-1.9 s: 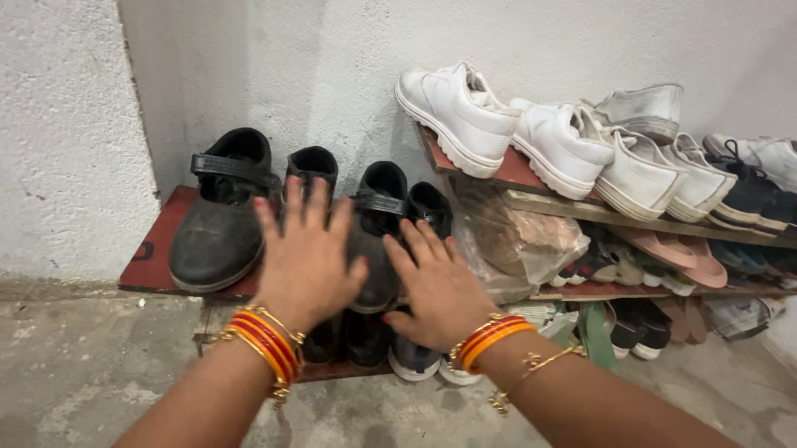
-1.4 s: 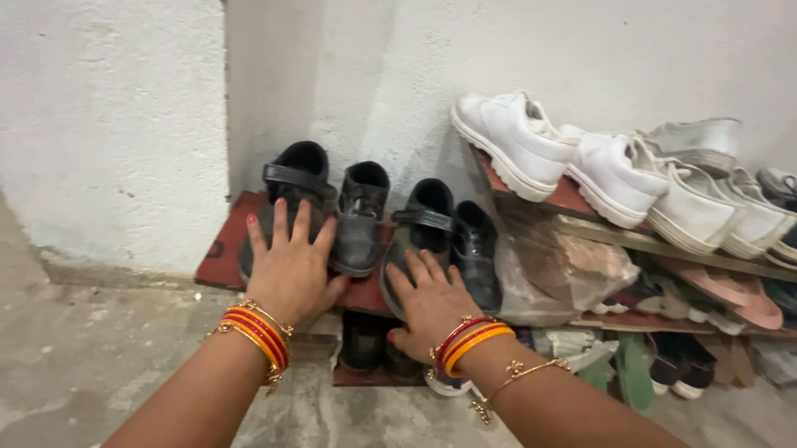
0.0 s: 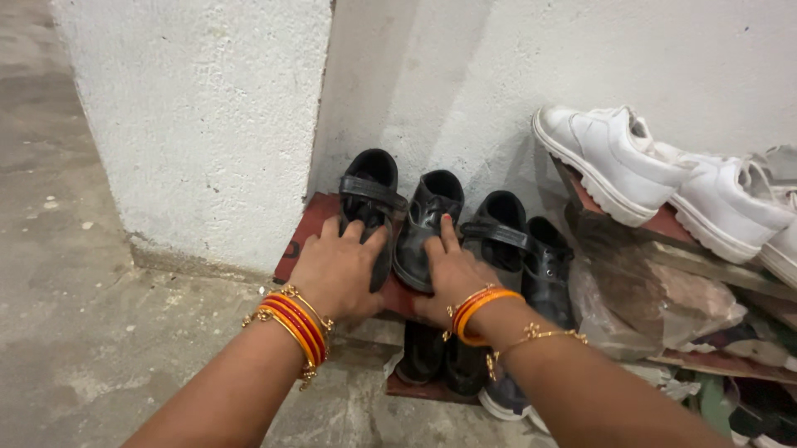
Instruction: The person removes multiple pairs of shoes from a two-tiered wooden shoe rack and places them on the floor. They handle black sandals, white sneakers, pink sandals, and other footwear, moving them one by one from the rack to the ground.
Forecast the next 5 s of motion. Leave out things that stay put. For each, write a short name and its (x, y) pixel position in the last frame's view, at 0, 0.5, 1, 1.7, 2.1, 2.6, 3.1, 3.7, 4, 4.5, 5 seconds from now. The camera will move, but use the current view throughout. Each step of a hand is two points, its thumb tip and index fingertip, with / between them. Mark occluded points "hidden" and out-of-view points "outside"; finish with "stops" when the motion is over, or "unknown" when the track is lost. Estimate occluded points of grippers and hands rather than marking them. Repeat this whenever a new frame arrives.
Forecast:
black strap shoe: (369, 214) (371, 219) (370, 225) (367, 224) (358, 227) (387, 275) (449, 314) (619, 440) outside outside outside
black lace-up shoe: (427, 228) (430, 228) (429, 231) (423, 248) (421, 267) (467, 338) outside outside outside outside hidden
left hand: (378, 305)/(380, 228) (361, 319)/(382, 227) (360, 322)/(380, 231) (352, 321)/(377, 232) (356, 321)/(369, 245) (411, 403)/(404, 304) outside/(485, 361) outside outside outside outside
right hand: (418, 311)/(430, 251) (424, 312)/(435, 226) (429, 305)/(441, 218) (415, 323)/(432, 246) (406, 346)/(409, 249) (467, 443)/(441, 328) outside/(521, 403) outside outside outside unknown

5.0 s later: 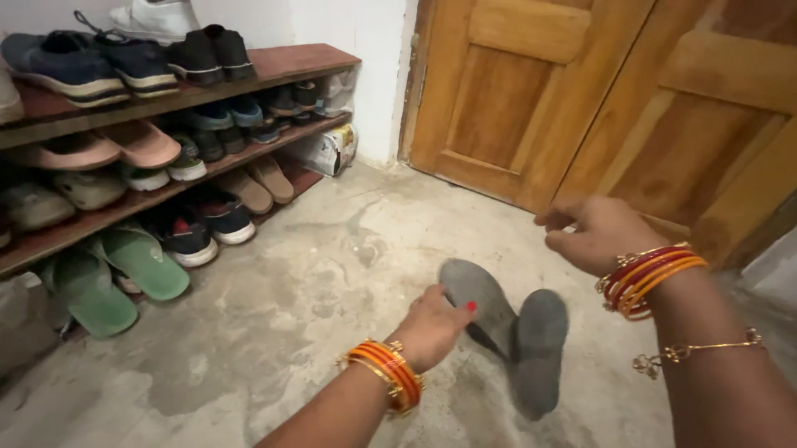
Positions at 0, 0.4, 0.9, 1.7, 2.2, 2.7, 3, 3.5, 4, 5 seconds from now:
black strap shoe: (479, 305) (459, 253) stops
black lace-up shoe: (539, 352) (547, 313) stops
left hand: (470, 310)/(438, 287) (447, 291)/(417, 272) (411, 267)/(380, 247) outside outside outside outside outside outside outside
right hand: (548, 239)/(546, 222) (518, 246)/(519, 228) (463, 234)/(471, 205) (206, 228)/(224, 184) outside outside outside outside outside outside

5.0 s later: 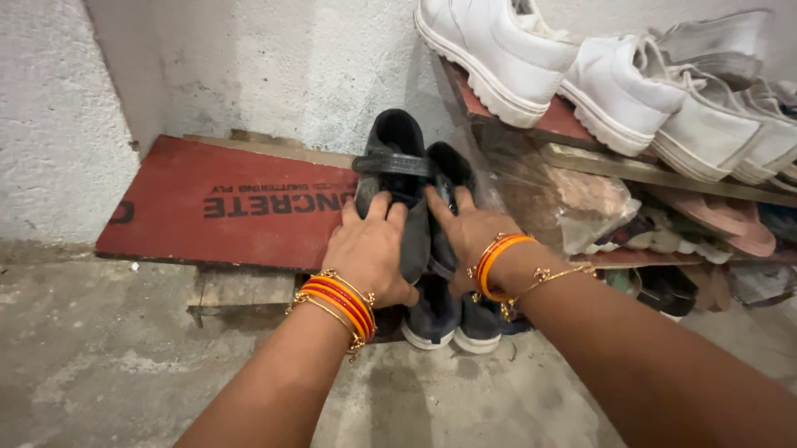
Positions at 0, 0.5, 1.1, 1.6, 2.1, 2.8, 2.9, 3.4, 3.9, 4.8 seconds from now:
black strap shoe: (394, 193) (396, 198) (448, 222) (734, 387) outside outside outside outside stops
black lace-up shoe: (448, 205) (448, 222) (504, 263) outside outside outside outside outside stops
left hand: (409, 304)/(397, 213) (414, 311)/(397, 221) (475, 370)/(453, 239) outside/(741, 405) outside outside outside outside outside outside
right hand: (461, 297)/(432, 186) (466, 318)/(434, 201) (541, 393)/(499, 231) outside outside outside outside outside outside outside

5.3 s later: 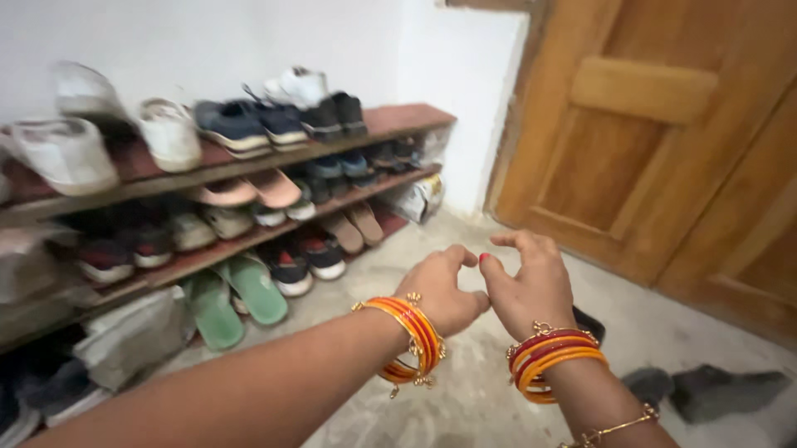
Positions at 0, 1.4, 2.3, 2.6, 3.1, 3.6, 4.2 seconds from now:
white thick-soled sneaker: (1, 175) (1, 175) outside outside outside (27, 117) (155, 162)
left hand: (485, 298)/(469, 258) outside outside outside outside outside (42, 234)/outside
right hand: (486, 258)/(497, 241) outside outside outside outside outside (104, 221)/(127, 141)

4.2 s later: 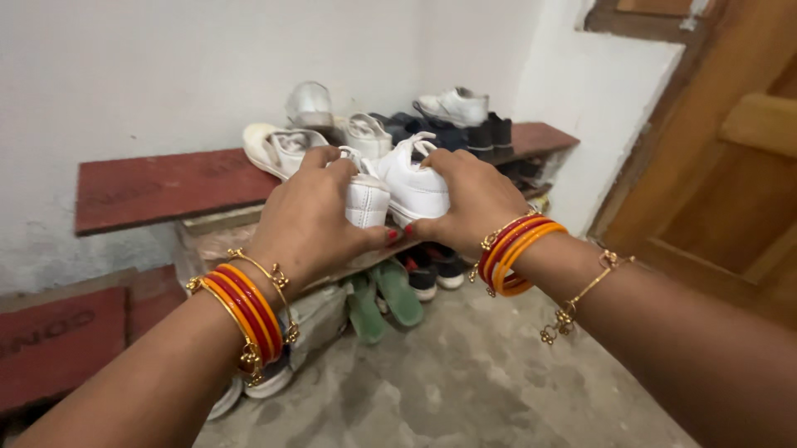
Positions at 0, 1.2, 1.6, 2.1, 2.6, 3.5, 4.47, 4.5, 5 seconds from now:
white thick-soled sneaker: (355, 190) outside outside outside outside outside outside outside hidden
white thick-soled sneaker: (411, 179) outside outside outside outside stops
left hand: (386, 240)/(350, 176) outside/(770, 336) outside outside outside (751, 307)/(715, 284) (597, 267)/(577, 230) (592, 263)/(573, 225) (470, 217)/(461, 175)
right hand: (416, 231)/(429, 167) outside outside outside outside outside (668, 275)/(684, 256) (663, 275)/(679, 256) (583, 249)/(591, 217)

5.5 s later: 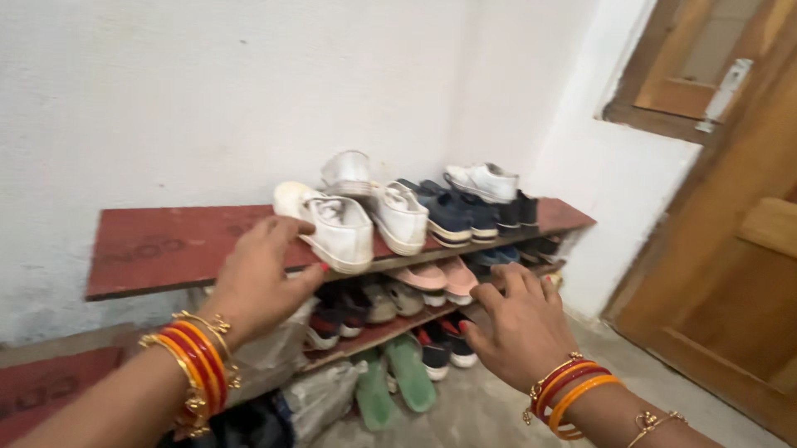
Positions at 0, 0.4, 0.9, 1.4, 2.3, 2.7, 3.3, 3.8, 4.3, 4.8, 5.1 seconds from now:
cream canvas sneaker: (325, 225) (325, 225) (325, 225) (307, 206) (290, 207) (283, 204) (268, 207) (338, 221) (485, 301) (714, 397) outside
greyish-white canvas sneaker: (347, 173) (347, 173) (347, 173) (347, 173) (346, 201) (345, 226) (322, 225) (397, 228) (553, 278) outside outside
left hand: (320, 271)/(307, 230) (318, 265)/(307, 224) (353, 272)/(354, 204) (314, 252)/(323, 205) (274, 263)/(272, 200) (268, 259)/(272, 205) (247, 261)/(257, 220) (331, 289)/(336, 224) (522, 390)/(537, 299) outside outside
right hand: (469, 329)/(475, 290) (404, 294)/(409, 250) (380, 267)/(381, 211) (360, 233)/(361, 178) (314, 227)/(317, 197) (311, 254)/(318, 206) (278, 268)/(293, 218) (374, 276)/(386, 222) (577, 349)/(596, 289) outside outside

